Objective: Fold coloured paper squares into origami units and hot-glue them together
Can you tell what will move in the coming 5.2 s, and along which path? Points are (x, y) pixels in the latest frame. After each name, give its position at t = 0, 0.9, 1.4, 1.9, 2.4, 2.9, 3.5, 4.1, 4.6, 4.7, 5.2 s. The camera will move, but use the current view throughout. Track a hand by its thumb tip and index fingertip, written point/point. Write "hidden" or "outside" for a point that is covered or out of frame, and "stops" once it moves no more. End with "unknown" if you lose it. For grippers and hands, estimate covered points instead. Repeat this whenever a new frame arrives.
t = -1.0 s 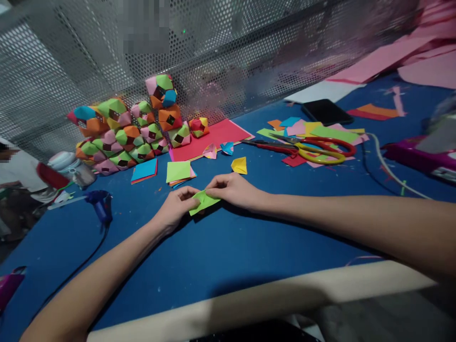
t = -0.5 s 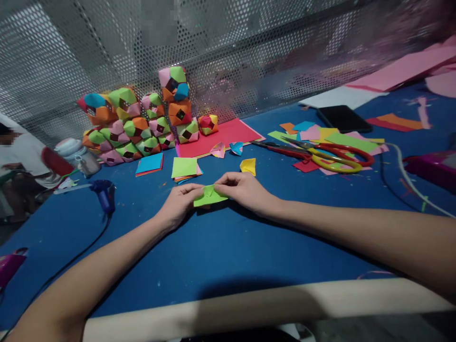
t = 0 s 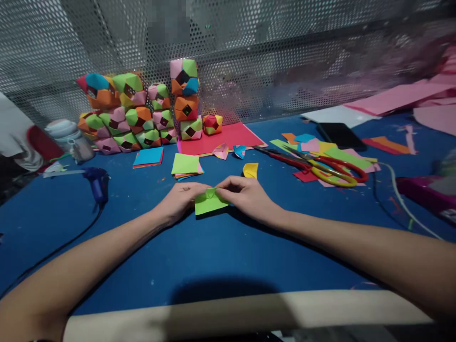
left hand: (209, 189)/(215, 190) (211, 193)/(213, 194) (212, 195)/(212, 199) (205, 192)/(206, 193) (211, 199)/(204, 198) (209, 198)/(202, 198) (211, 195)/(210, 192) (212, 196)/(211, 196) (212, 193)/(214, 194) (212, 192)/(214, 193) (212, 196)/(211, 195)

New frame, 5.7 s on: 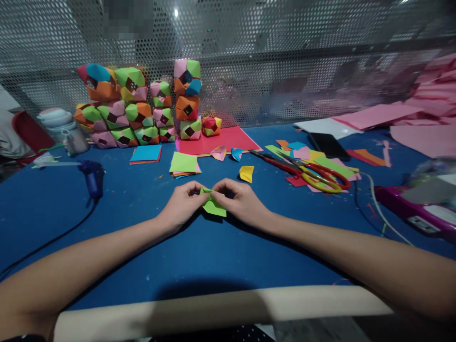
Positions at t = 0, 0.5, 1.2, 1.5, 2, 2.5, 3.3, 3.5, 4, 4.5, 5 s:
green folded paper unit: (212, 202) (211, 199) (213, 206) (215, 213) (208, 200) (208, 195) (208, 193) (211, 198) (207, 198) (209, 198) (211, 199)
left hand: (213, 194)/(209, 195) (211, 192)/(209, 193) (212, 195)/(207, 201) (212, 200)/(211, 206) (206, 189)/(205, 192) (209, 189)/(203, 193) (209, 192)/(208, 192) (212, 194)/(208, 199) (211, 195)/(209, 196) (211, 193)/(213, 194) (213, 191)/(213, 194)

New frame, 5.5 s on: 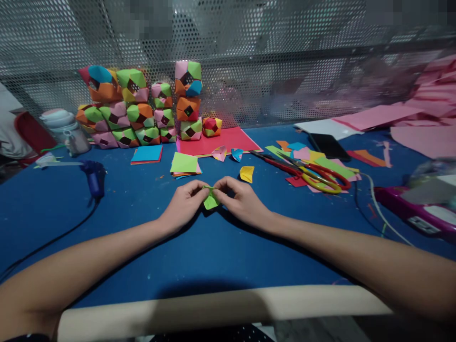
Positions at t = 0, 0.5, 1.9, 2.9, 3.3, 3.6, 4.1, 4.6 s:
right hand: (215, 192)/(215, 194) (214, 192)/(214, 194) (216, 190)/(215, 195) (215, 190)/(215, 196) (214, 193)/(214, 199) (213, 195)/(211, 198) (211, 196)/(211, 198) (209, 199)/(203, 192)

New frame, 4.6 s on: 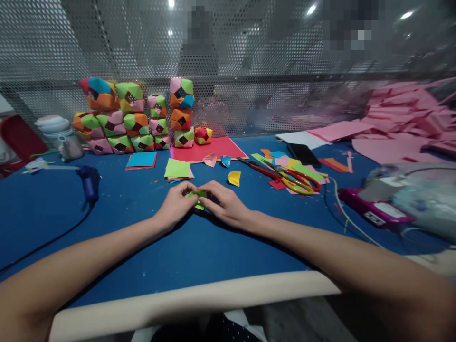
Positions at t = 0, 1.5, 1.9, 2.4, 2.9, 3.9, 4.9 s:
green folded paper unit: (199, 199) (202, 202) (196, 193) (195, 191) (203, 184) (196, 199) (198, 199)
yellow folded paper unit: (234, 178) (210, 188) (202, 200) (199, 198) (192, 192) stops
left hand: (199, 197)/(198, 196) (202, 195)/(201, 194) (200, 194)/(198, 187) (201, 192)/(201, 187) (193, 178)/(203, 183) (195, 195)/(197, 193) (198, 196)/(195, 194)
right hand: (202, 200)/(196, 194) (216, 181)/(213, 184) (204, 190)/(202, 191) (205, 192)/(202, 193) (211, 181)/(209, 182) (203, 195)/(203, 194) (203, 191)/(206, 194)

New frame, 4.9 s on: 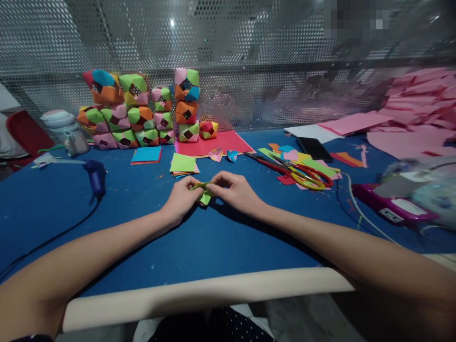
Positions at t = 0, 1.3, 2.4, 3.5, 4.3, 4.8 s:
green folded paper unit: (204, 194) (206, 189) (213, 180) (208, 187) (206, 189) hidden
right hand: (209, 185)/(212, 189) (209, 185)/(204, 181) (221, 177)/(216, 178) (213, 185)/(210, 187) stops

